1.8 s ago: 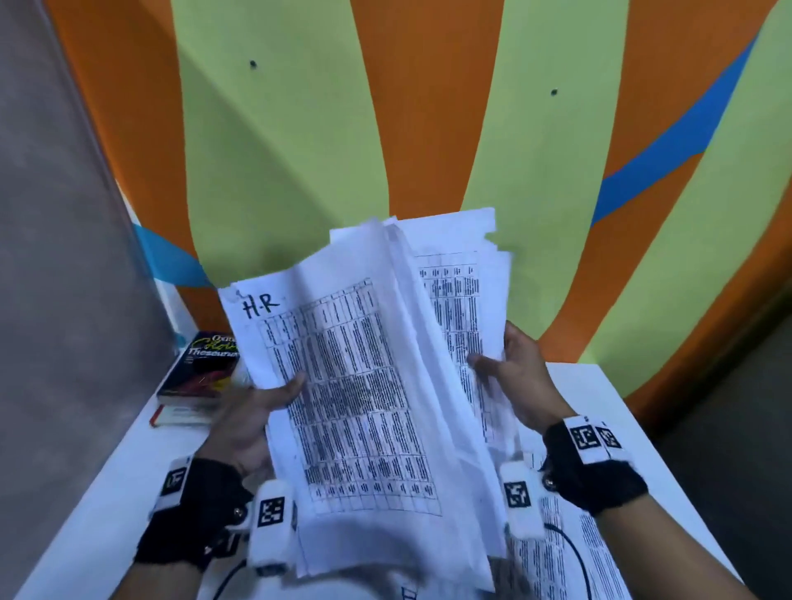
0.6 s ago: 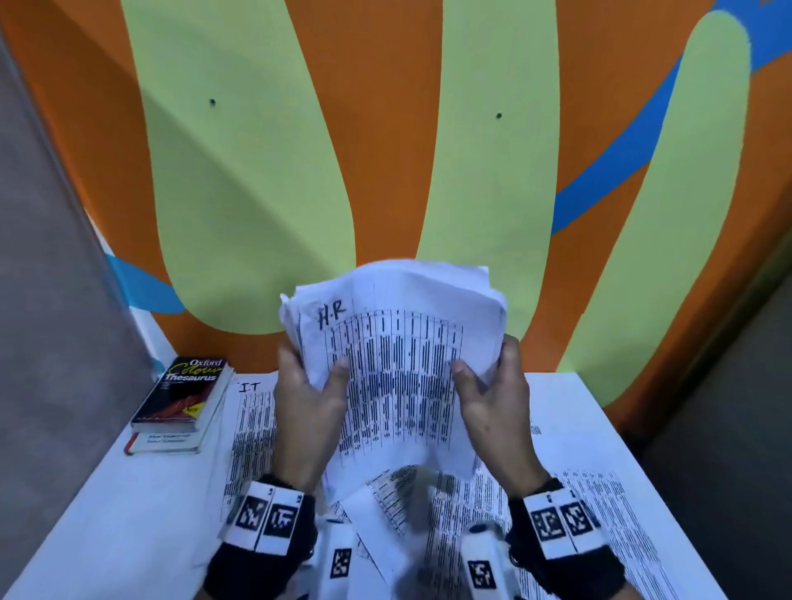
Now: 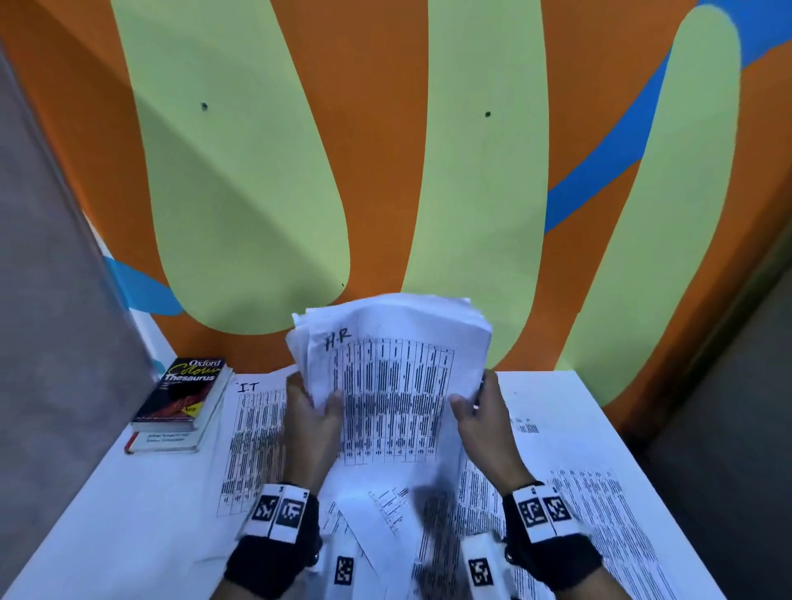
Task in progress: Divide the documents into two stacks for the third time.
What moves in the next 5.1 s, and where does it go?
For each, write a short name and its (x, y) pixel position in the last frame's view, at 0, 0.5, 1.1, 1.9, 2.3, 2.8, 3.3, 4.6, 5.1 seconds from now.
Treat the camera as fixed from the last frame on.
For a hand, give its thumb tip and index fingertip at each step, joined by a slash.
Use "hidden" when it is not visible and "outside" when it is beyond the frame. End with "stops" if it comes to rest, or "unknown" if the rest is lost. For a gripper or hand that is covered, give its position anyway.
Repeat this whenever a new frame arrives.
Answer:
thick stack of printed documents: (392, 396) (383, 415) (278, 380) (251, 393) (244, 392) (238, 399) (238, 408) (220, 402) (204, 406)
printed sheet with table: (468, 520) (468, 520) (467, 537) (421, 461) (431, 449) (423, 458) (434, 438) (382, 482) (367, 488)
left hand: (340, 389)/(322, 368) (353, 415)/(345, 407) (252, 371)/(243, 384) (211, 383)/(198, 417) (211, 387)/(193, 427) (205, 397)/(190, 427) (208, 400)/(199, 408) (186, 407)/(170, 450) (169, 403)/(161, 436)
right hand: (454, 393)/(461, 374) (458, 398)/(456, 392) (488, 535)/(552, 486) (462, 463)/(478, 467) (485, 451)/(495, 453) (478, 452)/(472, 447) (487, 420)/(477, 414) (430, 457)/(440, 445) (402, 472)/(439, 447)

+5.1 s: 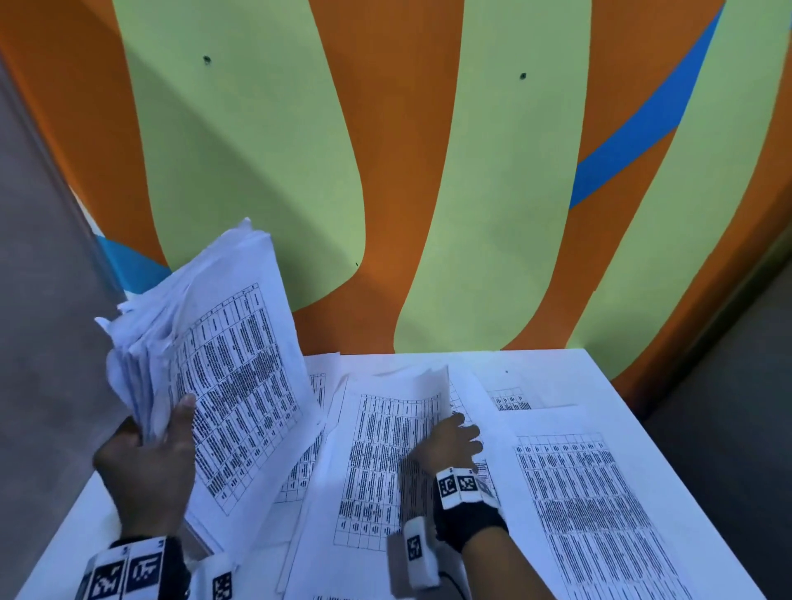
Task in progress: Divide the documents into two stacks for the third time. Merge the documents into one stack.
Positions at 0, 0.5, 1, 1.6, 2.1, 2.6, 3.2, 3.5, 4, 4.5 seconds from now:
thick stack of printed documents: (225, 396) (199, 404) (258, 362) (392, 352) (414, 379) (417, 381) (415, 388) (421, 369) (410, 373) (251, 401)
printed sheet with table: (386, 470) (365, 476) (442, 345) (424, 326) hidden hidden hidden hidden hidden hidden
left hand: (189, 394)/(181, 428) (155, 405)/(150, 425) (240, 362)/(216, 394) (372, 363)/(355, 369) (368, 378)/(347, 355) (363, 368)/(348, 346) (362, 370)/(347, 347) (355, 361)/(345, 340) (360, 378)/(338, 350) (191, 385)/(181, 427)
right hand: (423, 454)/(458, 428) (410, 452)/(419, 451) (478, 334)/(476, 331) (459, 331)/(472, 313) (461, 370)/(479, 332) (478, 354)/(482, 328) (495, 320)/(526, 275) (495, 332)/(492, 315) (466, 358)/(476, 333) (366, 367)/(383, 358)

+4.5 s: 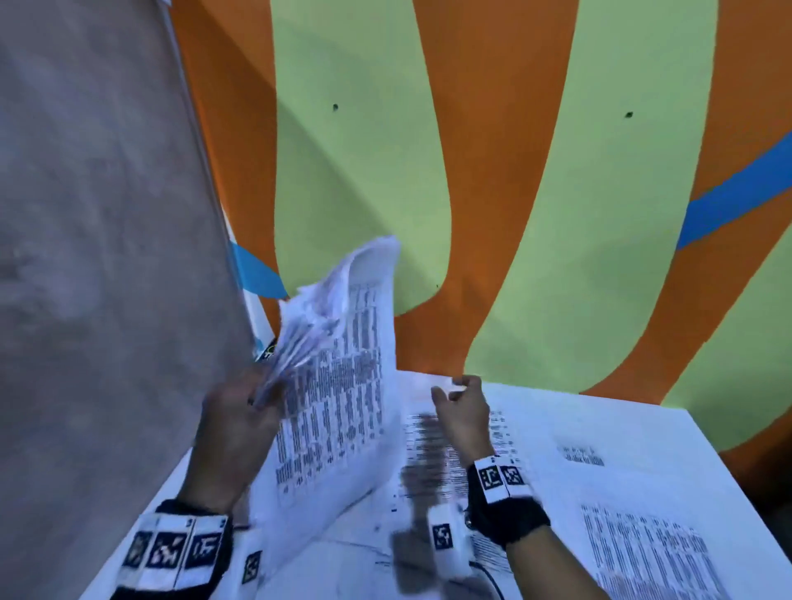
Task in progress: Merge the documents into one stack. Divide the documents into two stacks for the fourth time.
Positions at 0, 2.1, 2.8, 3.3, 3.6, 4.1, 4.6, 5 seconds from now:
thick stack of printed documents: (334, 396) (287, 372) (340, 363) (387, 381) (407, 390) (414, 405) (519, 438) (526, 438)
printed sheet marked IT: hidden (439, 427) (632, 491) (645, 574) (618, 570) (665, 511) (559, 446) hidden
left hand: (289, 372)/(279, 406) (247, 373)/(244, 391) (307, 357)/(284, 339) (354, 368)/(347, 391) (374, 378)/(365, 406) (383, 386)/(370, 416) (466, 429)/(480, 426) (451, 397)/(461, 400)
right hand: (435, 385)/(451, 380) (467, 456)/(468, 465) (681, 517)/(699, 527) outside (652, 584)/(711, 575) (714, 526)/(720, 522) (579, 442)/(575, 424) (576, 444)/(582, 427)

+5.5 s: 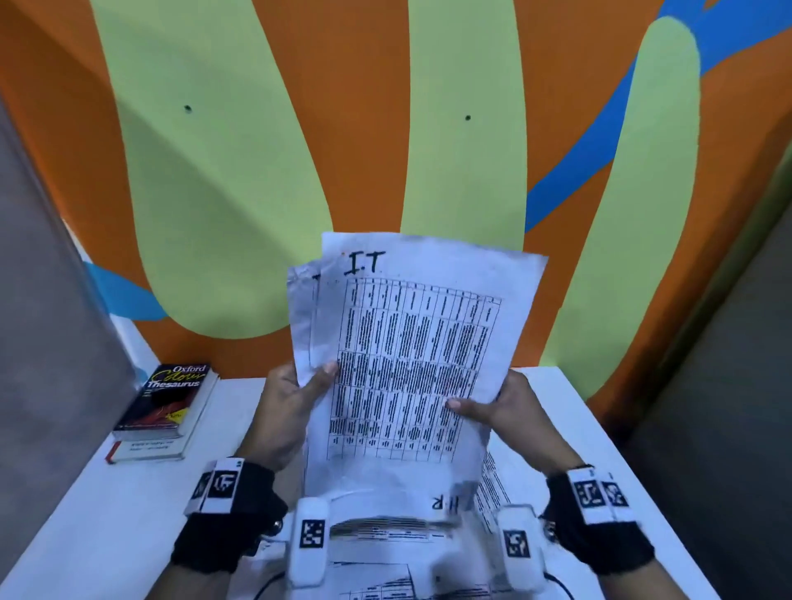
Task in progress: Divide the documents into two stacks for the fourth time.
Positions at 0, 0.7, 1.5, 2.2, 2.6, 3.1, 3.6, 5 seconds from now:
thick stack of printed documents: (408, 374) (406, 378) (399, 397) (401, 405) (364, 395) (193, 382) (171, 381) (90, 391)
printed sheet with small IT label: (493, 482) (493, 482) (493, 482) (493, 482) (493, 482) (449, 438) hidden hidden
printed sheet with dense table: (390, 529) (390, 529) (390, 529) (390, 529) (390, 529) (352, 496) (393, 463) (319, 451)
left hand: (338, 359)/(347, 370) (361, 382)/(347, 363) (350, 366)/(328, 342) (347, 375)/(335, 357) (325, 376)/(295, 409) (154, 382)/(146, 404) (132, 381)/(120, 380) (41, 400)/(31, 439)
right hand: (446, 399)/(455, 375) (455, 383)/(477, 348) (462, 370)/(471, 353) (458, 385)/(465, 367) (439, 366)/(445, 359) (398, 473)/(401, 414) (435, 434)/(445, 432) (342, 406)/(350, 394)

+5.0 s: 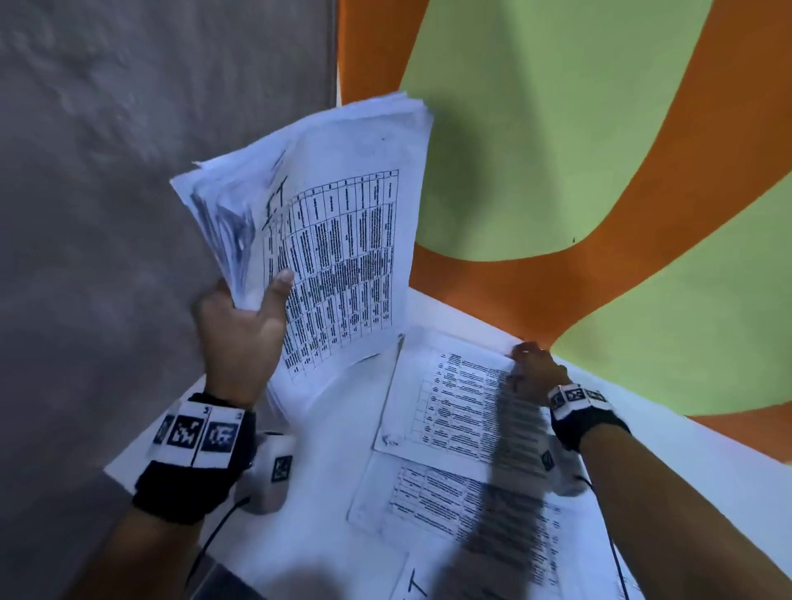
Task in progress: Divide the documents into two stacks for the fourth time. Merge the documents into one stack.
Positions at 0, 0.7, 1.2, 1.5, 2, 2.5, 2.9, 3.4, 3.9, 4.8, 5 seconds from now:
thick stack of printed documents: (328, 266) (411, 293) (559, 371) (641, 374) (605, 418) (466, 294) (379, 299) (393, 295) (401, 266) (606, 390) (588, 440)
printed sheet with dense table: (476, 414) (770, 340) hidden hidden hidden hidden hidden hidden hidden hidden hidden
printed sheet with text columns: (464, 520) (464, 520) (464, 520) (464, 520) (464, 520) (487, 497) (482, 458) (532, 578) (571, 524) hidden hidden
left hand: (291, 259)/(271, 290) (367, 261)/(372, 265) (509, 313)/(497, 310) (576, 338)/(522, 242) (566, 387)/(539, 343) (436, 292)/(414, 284) (351, 298)/(325, 288) (363, 290)/(343, 271) (373, 249)/(353, 258) (561, 357)/(502, 268) (533, 381)/(492, 302)
right hand: (510, 376)/(516, 362) (644, 333)/(646, 331) (671, 383)/(650, 356) (725, 416)/(738, 395) (677, 444)/(711, 418) (515, 460)/(523, 401) (530, 440)/(530, 430) (578, 518)/(588, 525) (614, 523)/(627, 534) (693, 429)/(721, 406) (674, 457)/(721, 431)

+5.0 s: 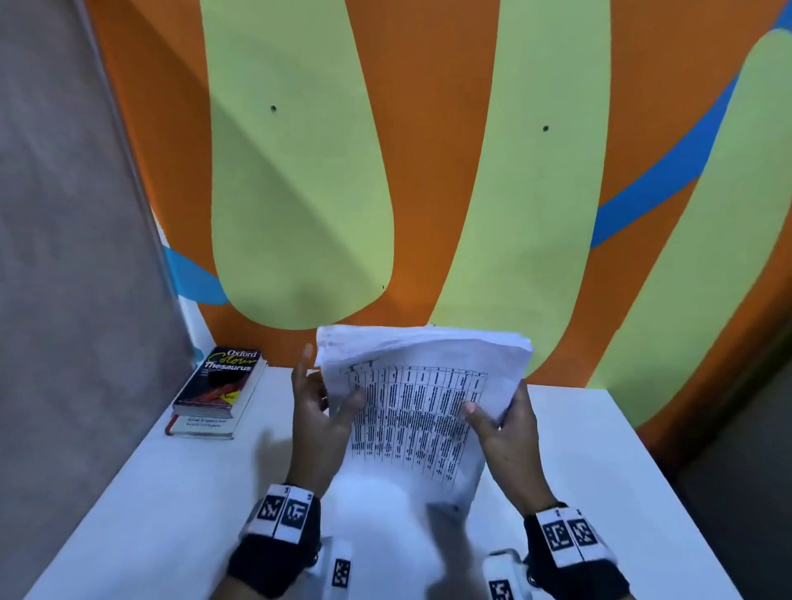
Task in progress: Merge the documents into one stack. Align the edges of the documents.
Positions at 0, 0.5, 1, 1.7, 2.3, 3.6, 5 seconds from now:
thick stack of printed documents: (415, 418) (417, 411) (423, 402) (428, 426) (433, 442) (454, 418) (438, 426)
left hand: (365, 393)/(318, 349) (359, 382)/(345, 357) (373, 377)/(361, 356) (344, 407)/(316, 389) (339, 409)/(310, 377) (402, 354)/(403, 339) (392, 362)/(376, 335)
right hand: (468, 405)/(485, 375) (474, 406)/(492, 380) (485, 340)/(491, 341) (524, 425)/(527, 415) (522, 431)/(529, 414) (521, 359)/(519, 354) (506, 393)/(505, 393)

